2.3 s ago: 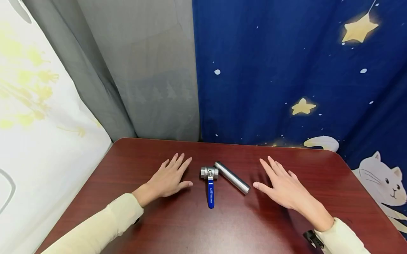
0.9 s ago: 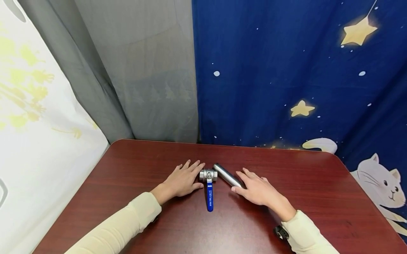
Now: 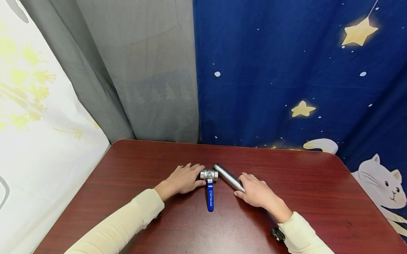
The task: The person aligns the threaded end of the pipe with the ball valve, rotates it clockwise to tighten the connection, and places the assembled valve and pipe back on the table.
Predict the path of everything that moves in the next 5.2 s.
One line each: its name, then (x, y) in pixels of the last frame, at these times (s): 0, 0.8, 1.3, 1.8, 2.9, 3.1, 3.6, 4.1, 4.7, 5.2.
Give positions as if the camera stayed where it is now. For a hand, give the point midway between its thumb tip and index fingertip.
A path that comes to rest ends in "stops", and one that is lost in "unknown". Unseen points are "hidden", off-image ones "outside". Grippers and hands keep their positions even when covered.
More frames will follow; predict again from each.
steel ball valve with blue handle: (209, 177) (210, 177) (208, 175) (207, 172) (207, 143) (208, 140) (201, 129) stops
threaded steel pipe: (231, 179) (232, 179) (232, 177) (233, 174) (247, 144) (247, 141) (247, 136) (247, 132) (249, 131) (244, 131)
left hand: (201, 175) (205, 175) (203, 174) (201, 169) (199, 141) (200, 137) (194, 126) (192, 124) (196, 123) (195, 122)
right hand: (234, 187) (235, 188) (236, 186) (237, 179) (253, 150) (253, 147) (253, 140) (257, 134) (260, 131) (257, 131)

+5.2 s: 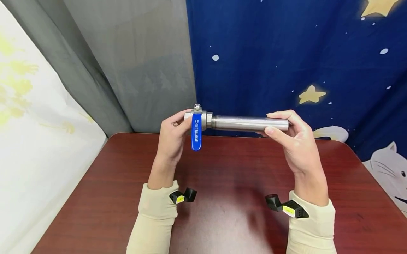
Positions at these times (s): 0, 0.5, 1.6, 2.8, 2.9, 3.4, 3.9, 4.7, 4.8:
right hand: (264, 123) (267, 125) (266, 131) (262, 123) (262, 123) (261, 121) (263, 122) (269, 124) (268, 123)

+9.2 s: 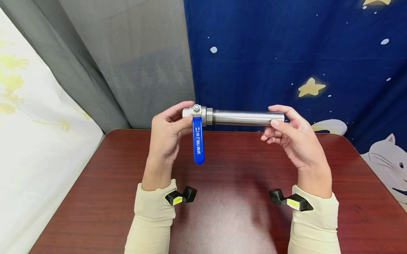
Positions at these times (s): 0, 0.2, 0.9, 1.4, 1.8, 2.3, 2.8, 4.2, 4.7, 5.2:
right hand: (268, 116) (268, 118) (267, 116) (266, 119) (266, 118) (262, 118) (262, 117) (263, 118) (260, 117) (260, 115)

